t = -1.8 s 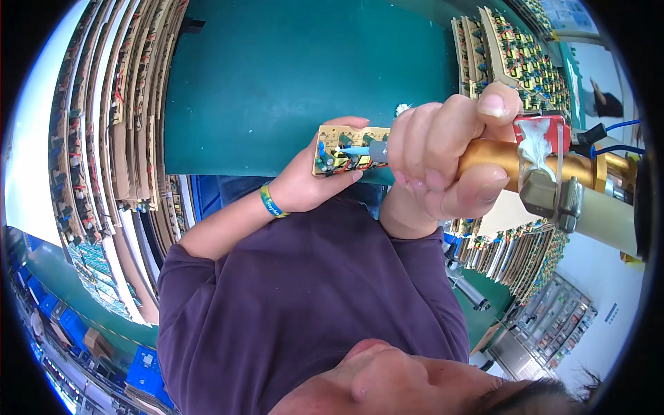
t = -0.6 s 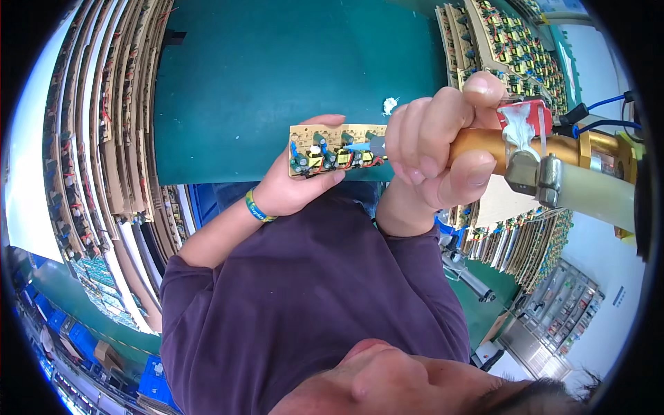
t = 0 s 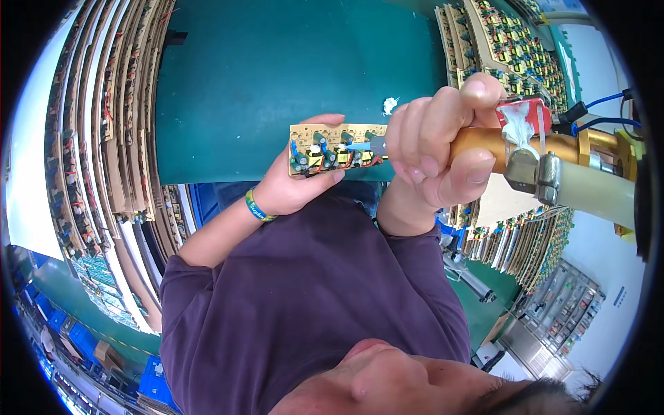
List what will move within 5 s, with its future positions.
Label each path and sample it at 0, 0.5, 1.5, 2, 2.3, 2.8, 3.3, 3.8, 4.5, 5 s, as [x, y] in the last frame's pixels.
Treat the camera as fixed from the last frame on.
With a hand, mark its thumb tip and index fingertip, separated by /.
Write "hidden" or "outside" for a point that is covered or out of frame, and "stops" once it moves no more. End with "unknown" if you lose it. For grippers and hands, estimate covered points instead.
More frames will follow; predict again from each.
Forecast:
glue dispenser gun with blue nozzle: [488, 148] [497, 130] [494, 130] [498, 124] [494, 121] [498, 121] [494, 109] [477, 102] [484, 113] [489, 103]
circuit board strip: [338, 148] [330, 143] [328, 140] [318, 136] [317, 134] [316, 134] [305, 124] [289, 111] [44, 286] hidden
left hand: [342, 174]/[338, 122] [333, 168]/[326, 113] [330, 166]/[322, 109] [319, 162]/[307, 106] [317, 162]/[306, 105] [316, 160]/[305, 102] [301, 147]/[289, 91] [285, 137]/[281, 83] [39, 288]/[31, 227] unknown
right hand: [496, 178]/[470, 70] [506, 148]/[481, 41] [503, 152]/[477, 47] [502, 137]/[475, 52] [498, 134]/[473, 62] [502, 133]/[479, 53] [515, 119]/[489, 30] [508, 117]/[473, 19] [500, 115]/[486, 37] [496, 103]/[488, 36]

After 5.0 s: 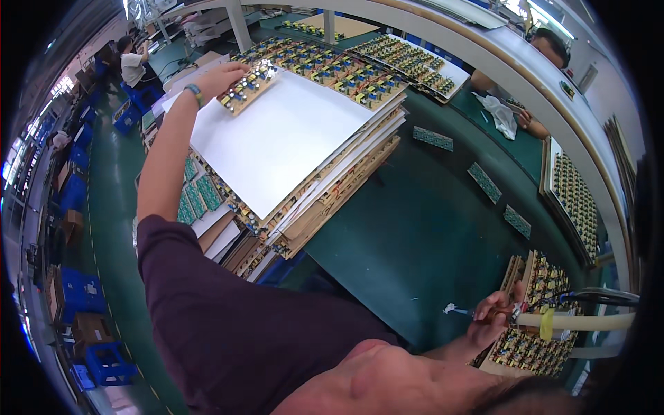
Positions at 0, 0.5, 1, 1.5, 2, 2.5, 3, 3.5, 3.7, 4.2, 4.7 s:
circuit board strip: [249, 87] [253, 87] [254, 80] [258, 78] [259, 77] [255, 76] [255, 76] [262, 78] stops
circuit board strip: [485, 182] [485, 182] [485, 182] [485, 182] [485, 182] [485, 182] [485, 182] [485, 182] [485, 182] [485, 182] [558, 214]
left hand: [239, 73]/[245, 74] [242, 101]/[234, 83] [244, 95]/[236, 70] [247, 92]/[240, 67] [244, 92]/[240, 67] [240, 93]/[234, 64] [242, 93]/[234, 65] [248, 140]/[248, 112] [320, 330]/[331, 321] [497, 217]/[500, 213] [537, 234]/[542, 220]
right hand: [502, 315]/[520, 280] [502, 313]/[519, 279] [501, 313]/[517, 279] [502, 314]/[516, 280] [501, 314]/[516, 279] [500, 315]/[514, 280] [500, 315]/[514, 280] [499, 322]/[515, 288] [496, 317]/[513, 282] [502, 328]/[520, 305] [499, 331]/[518, 311]

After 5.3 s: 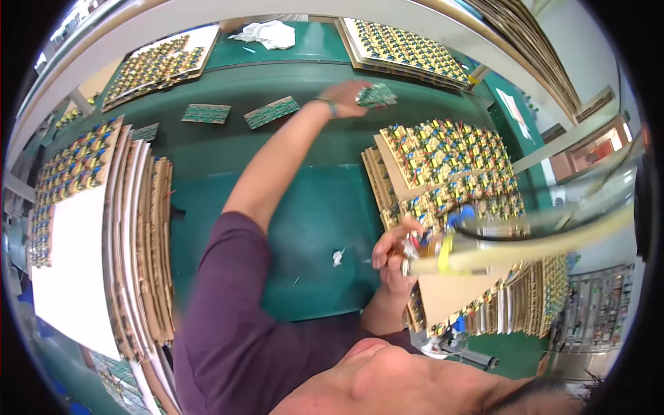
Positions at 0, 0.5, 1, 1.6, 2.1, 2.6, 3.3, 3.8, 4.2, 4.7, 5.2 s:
glue dispenser gun with blue nozzle: [399, 257] [410, 273] stops
circuit board strip: [371, 95] [356, 293] [502, 384] [514, 257] [505, 244] [512, 263] [512, 273] [514, 274] [513, 270] hidden hidden
circuit board strip: [381, 96] [368, 272] [481, 353] [512, 258] [501, 247] [507, 263] [506, 269] [504, 271] [502, 267] hidden hidden
left hand: [365, 110]/[368, 87] [326, 350]/[364, 255] [421, 388]/[469, 376] unknown
right hand: [405, 260]/[406, 214] [351, 380]/[422, 296] [468, 377]/[501, 334] [497, 237]/[517, 223] [506, 236]/[524, 226] [501, 258]/[517, 257] [493, 250]/[509, 245] [504, 261]/[513, 258] [506, 259]/[514, 255] [495, 261]/[505, 246] [296, 359]/[287, 316]

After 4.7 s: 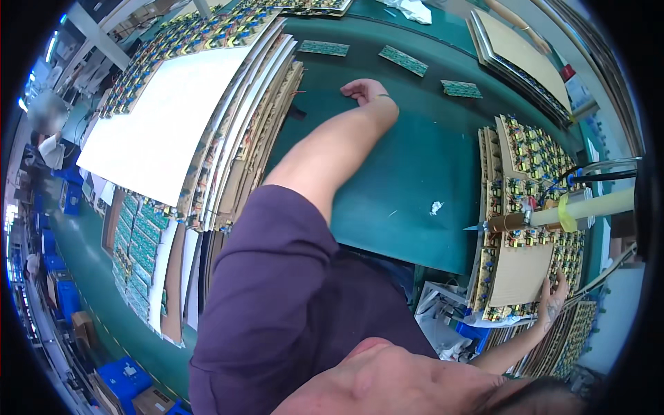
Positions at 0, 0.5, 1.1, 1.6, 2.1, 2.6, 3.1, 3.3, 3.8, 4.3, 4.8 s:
circuit board strip: [461, 89] [461, 89] [461, 89] [461, 89] [490, 97] [452, 135] [449, 144] stops
left hand: [355, 99]/[347, 97] [358, 93]/[348, 91] [360, 92]/[350, 90] [417, 88]/[411, 87] [476, 112]/[478, 95] [431, 134]/[445, 120] [432, 107]/[432, 106] [436, 113]/[439, 113] [438, 120]/[439, 119] [450, 114]/[448, 112] [451, 108]/[449, 112]
right hand: [548, 282]/[560, 274] [401, 260]/[414, 209] [368, 197]/[365, 165] [409, 201]/[418, 173] [436, 200]/[444, 183] [437, 200]/[441, 183] [421, 152]/[409, 120] [425, 137]/[398, 106] [432, 138]/[408, 111] [416, 132]/[399, 103] [416, 210]/[411, 200]

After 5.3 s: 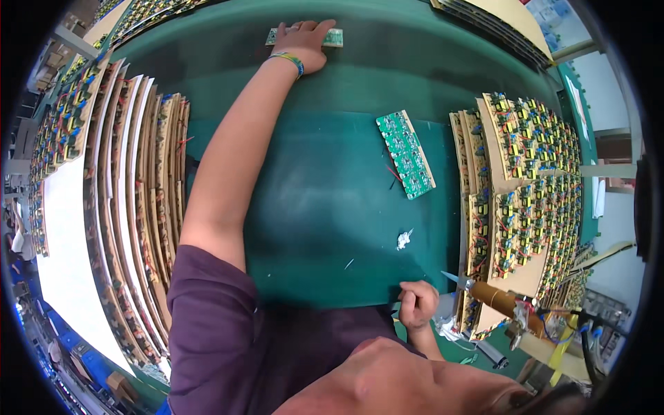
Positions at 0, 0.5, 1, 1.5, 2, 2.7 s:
glue dispenser gun with blue nozzle: [493, 298] [493, 298] [493, 298] [493, 298] [495, 290] [483, 318]
circuit board strip: [305, 37] [389, 64] [326, 125] [362, 196] [311, 269] [325, 265]
left hand: [317, 44]/[331, 15] [406, 95]/[423, 56] [327, 131]/[325, 88] [352, 204]/[348, 136] [320, 278]/[303, 224] [332, 271]/[318, 218]
right hand: [409, 289]/[405, 286] [407, 286]/[403, 283] [406, 284]/[403, 281] [447, 340]/[475, 315] [478, 297]/[512, 256] [479, 321]/[496, 255]

